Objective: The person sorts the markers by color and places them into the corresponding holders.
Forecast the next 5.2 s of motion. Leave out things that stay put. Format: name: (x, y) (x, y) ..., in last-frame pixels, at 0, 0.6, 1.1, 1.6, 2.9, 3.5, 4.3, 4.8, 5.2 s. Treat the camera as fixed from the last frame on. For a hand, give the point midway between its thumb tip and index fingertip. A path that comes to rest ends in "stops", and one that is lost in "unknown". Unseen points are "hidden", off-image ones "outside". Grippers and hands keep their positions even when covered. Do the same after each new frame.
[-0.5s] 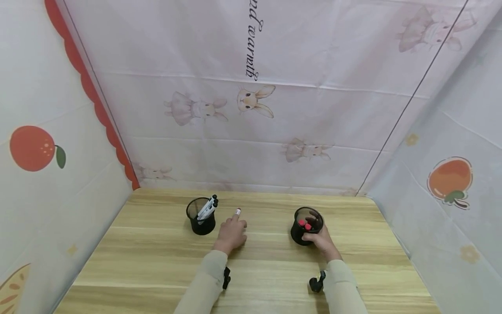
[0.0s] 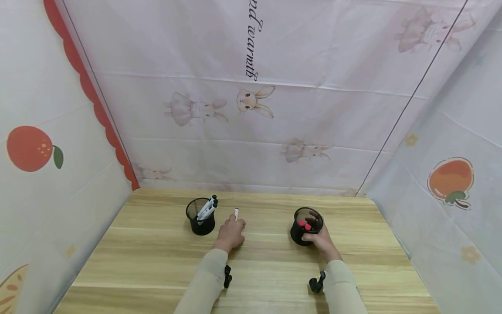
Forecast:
white marker with red cap: (234, 223) (238, 224) (245, 221) (254, 222) (263, 220) (268, 217) (271, 215) (275, 212) (280, 213)
left hand: (240, 230) (239, 230) (245, 225) (255, 221) (260, 217) (266, 216) (266, 213) (268, 212) (273, 214)

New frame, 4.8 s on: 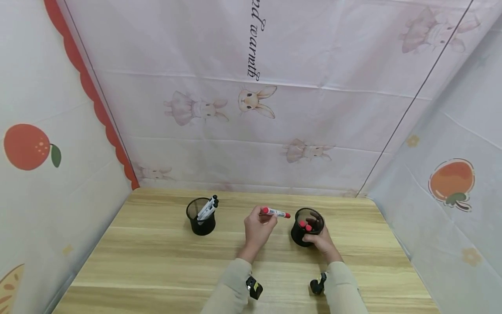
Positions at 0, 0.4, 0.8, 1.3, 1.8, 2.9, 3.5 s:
white marker with red cap: (276, 213) (281, 214) (283, 215) (289, 214) (293, 212) (297, 215) (300, 219)
left hand: (270, 213) (274, 215) (275, 214) (280, 212) (285, 210) (289, 209) (292, 215)

